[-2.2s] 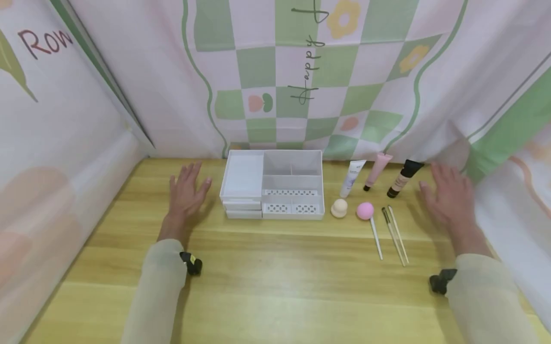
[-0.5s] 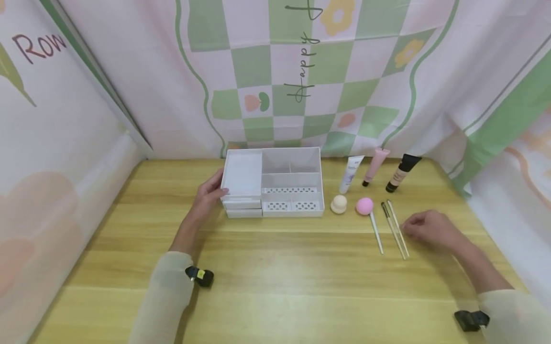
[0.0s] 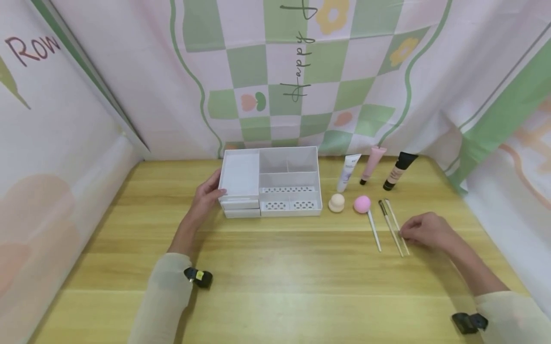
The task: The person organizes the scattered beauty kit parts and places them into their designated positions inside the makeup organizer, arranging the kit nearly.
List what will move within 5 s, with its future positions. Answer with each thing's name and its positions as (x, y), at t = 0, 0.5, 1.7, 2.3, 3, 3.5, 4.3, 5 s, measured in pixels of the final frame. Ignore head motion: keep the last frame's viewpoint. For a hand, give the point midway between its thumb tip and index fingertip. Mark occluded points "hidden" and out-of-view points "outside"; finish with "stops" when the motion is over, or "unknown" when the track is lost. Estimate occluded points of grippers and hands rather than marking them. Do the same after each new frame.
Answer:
slim cream makeup brush: (398, 226) (397, 226) (403, 217) (401, 208) (386, 195) (366, 186) (340, 179) (297, 179)
right hand: (412, 234) (409, 235) (414, 223) (412, 211) (398, 201) (379, 192) (353, 186) (310, 186)

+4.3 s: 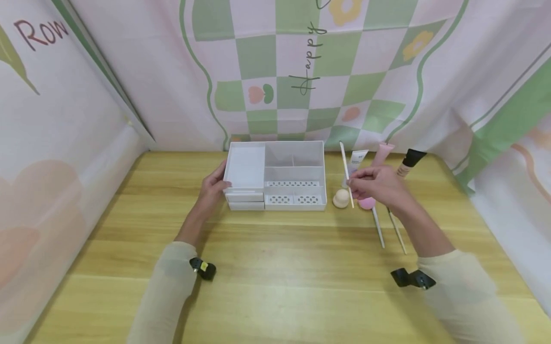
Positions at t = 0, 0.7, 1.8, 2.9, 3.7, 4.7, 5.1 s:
slim cream makeup brush: (347, 175) (303, 174) (256, 164) (246, 161) (234, 164) stops
right hand: (359, 182) (316, 181) (267, 169) (260, 170) (249, 172) (255, 172) (260, 165)

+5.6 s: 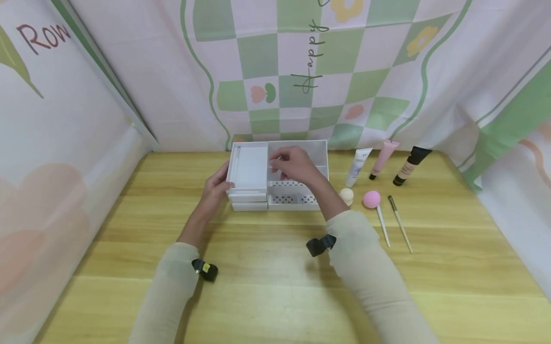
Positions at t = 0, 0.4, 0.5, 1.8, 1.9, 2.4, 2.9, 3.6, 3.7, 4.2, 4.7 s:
right hand: (282, 162) (298, 163) (301, 163) (360, 175) (365, 175) (394, 181) (410, 193) (419, 218) (419, 220) (415, 229) (414, 232)

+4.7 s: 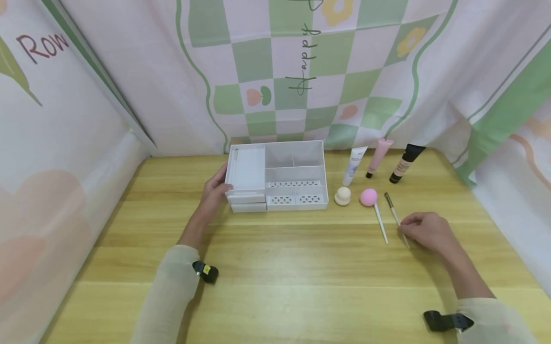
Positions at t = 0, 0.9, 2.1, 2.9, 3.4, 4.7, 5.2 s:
dark-tipped makeup brush: (398, 221) (399, 219) (400, 218) (403, 207) (399, 201) (366, 186) (348, 180)
right hand: (411, 228) (410, 230) (411, 227) (414, 214) (411, 208) (380, 195) (361, 189)

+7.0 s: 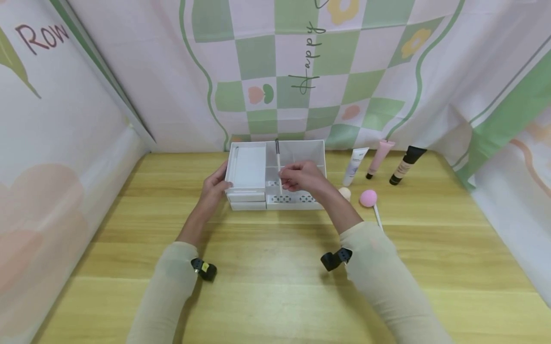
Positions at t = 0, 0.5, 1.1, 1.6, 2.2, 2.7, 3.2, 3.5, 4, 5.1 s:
dark-tipped makeup brush: (279, 167) (259, 160) (248, 162) (242, 166) stops
right hand: (291, 174) (271, 169) (259, 169) (255, 173) (259, 175) (261, 178) (259, 173) (260, 169) (266, 170) (326, 170)

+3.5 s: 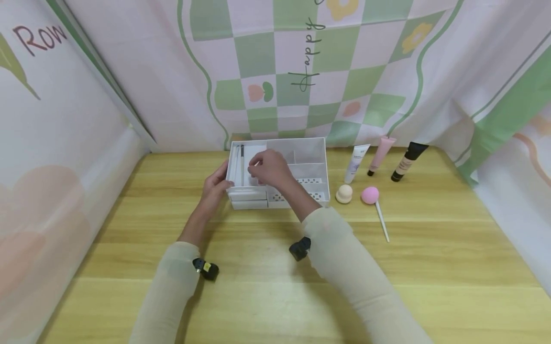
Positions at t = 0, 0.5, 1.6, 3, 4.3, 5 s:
right hand: (261, 168) (267, 169) (327, 167) (394, 205) (391, 230) (392, 228)

